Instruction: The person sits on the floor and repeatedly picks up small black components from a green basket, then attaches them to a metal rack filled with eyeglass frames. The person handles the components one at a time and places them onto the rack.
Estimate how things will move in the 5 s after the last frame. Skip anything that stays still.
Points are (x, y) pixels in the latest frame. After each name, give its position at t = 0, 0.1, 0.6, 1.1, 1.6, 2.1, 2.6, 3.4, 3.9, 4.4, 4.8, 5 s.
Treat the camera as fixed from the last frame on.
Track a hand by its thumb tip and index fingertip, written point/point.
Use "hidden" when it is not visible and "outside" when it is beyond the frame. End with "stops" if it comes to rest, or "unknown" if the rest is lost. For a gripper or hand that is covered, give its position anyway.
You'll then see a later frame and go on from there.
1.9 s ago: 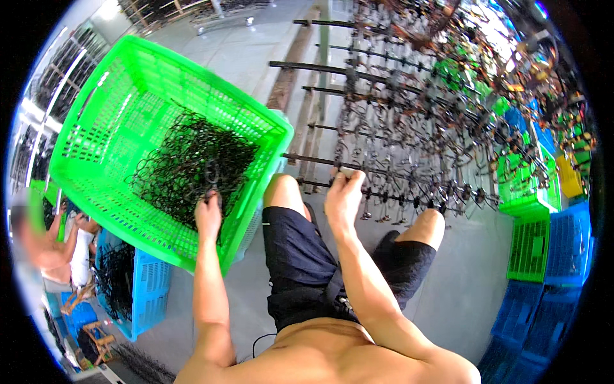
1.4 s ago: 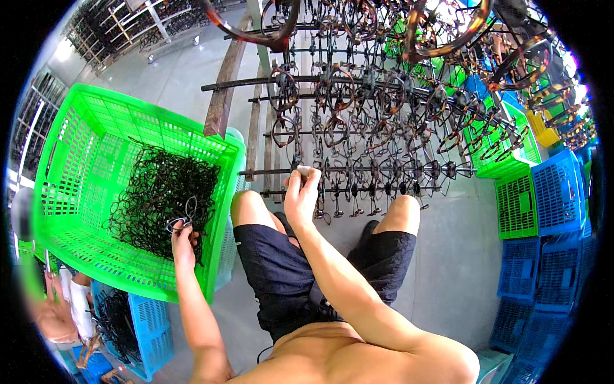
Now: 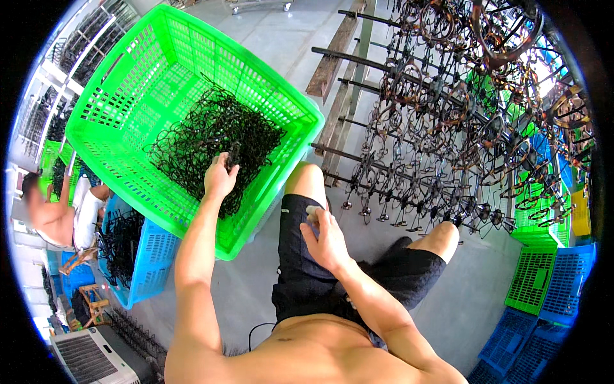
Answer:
bunch of dark eyeglass frames: (228, 154) (227, 151) (278, 175) (283, 212) (278, 212) (347, 241) (337, 219) (329, 225) (336, 210) (326, 212) (339, 210) (327, 208)
tortoiseshell eyeglass frame: hidden hidden hidden (310, 205) (347, 229) hidden hidden hidden hidden hidden hidden hidden
left hand: (236, 165)/(228, 157) (234, 159)/(227, 156) (260, 183)/(264, 173) (282, 205)/(292, 198) (267, 199)/(279, 190) (350, 230)/(354, 226) (333, 209)/(346, 213) (324, 206)/(332, 210) (336, 195)/(339, 197) (344, 216)/(344, 210) (346, 213)/(343, 205) (335, 213)/(337, 198)
right hand: (306, 228)/(314, 212) (303, 228)/(309, 215) (306, 166)/(300, 160) (319, 177)/(315, 174) (356, 194)/(352, 186) (356, 248)/(367, 213) (401, 232)/(403, 227) (396, 180)/(397, 182) (398, 188)/(402, 185) (358, 232)/(367, 211) (368, 230)/(372, 224) (392, 240)/(396, 232)

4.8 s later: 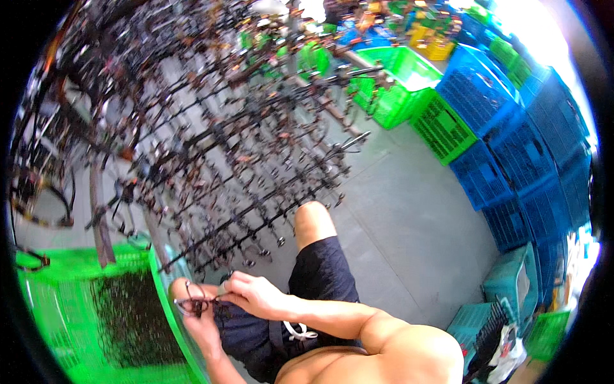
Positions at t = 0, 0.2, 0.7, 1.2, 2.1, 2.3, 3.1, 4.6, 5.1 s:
bunch of dark eyeglass frames: (199, 303) (193, 309) (208, 302) (212, 308) (211, 304) (220, 303) (206, 308) (239, 294) (239, 295)
tortoiseshell eyeglass frame: hidden hidden hidden hidden hidden hidden hidden (284, 211) (276, 221)
left hand: (208, 298)/(203, 294) (200, 307)/(193, 295) (231, 300)/(230, 294) (203, 298)/(210, 295) (200, 310)/(207, 307) (209, 306)/(212, 300) (199, 312)/(199, 305) (247, 300)/(242, 288) (246, 301)/(242, 292)
right hand: (228, 297)/(227, 290) (248, 287)/(244, 279) (233, 289)/(225, 267) (246, 241)/(247, 231) (245, 223)/(251, 221) (246, 217)/(253, 214) (250, 224)/(254, 222) (273, 208)/(276, 200) (272, 203)/(267, 206)

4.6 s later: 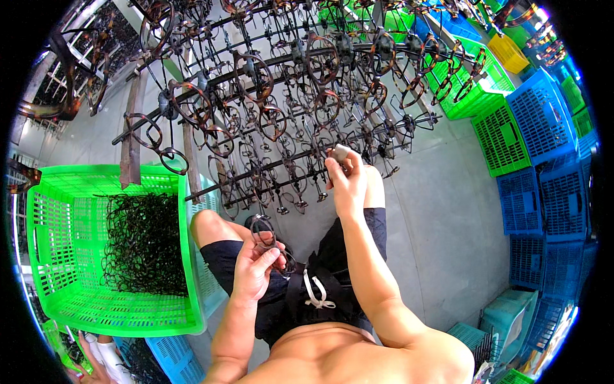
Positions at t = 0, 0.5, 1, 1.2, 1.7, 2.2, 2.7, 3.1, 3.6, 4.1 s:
bunch of dark eyeglass frames: (269, 243) (269, 244) (269, 245) (274, 239) (295, 260) (272, 240) (284, 243) (292, 241) (304, 239) hidden
tortoiseshell eyeglass frame: (340, 165) (328, 174) (326, 170) (325, 168) hidden hidden hidden hidden hidden hidden
tortoiseshell eyeglass frame: hidden hidden hidden hidden hidden (317, 238) (370, 176) (352, 165) (349, 159) hidden
left hand: (276, 251)/(274, 237) (274, 252)/(272, 241) (271, 247)/(268, 237) (271, 240)/(269, 230) (304, 262)/(304, 253) (268, 241)/(269, 235) (283, 246)/(284, 237) (290, 251)/(295, 245) (293, 250)/(296, 244) (285, 242)/(284, 223)
right hand: (330, 159)/(333, 151) (330, 154)/(323, 156) (327, 146)/(322, 160) (331, 152)/(327, 156) (303, 259)/(292, 243) (315, 239)/(317, 232) (371, 163)/(363, 158) (356, 145)/(349, 153) (354, 147)/(358, 146) (349, 225)/(342, 222)

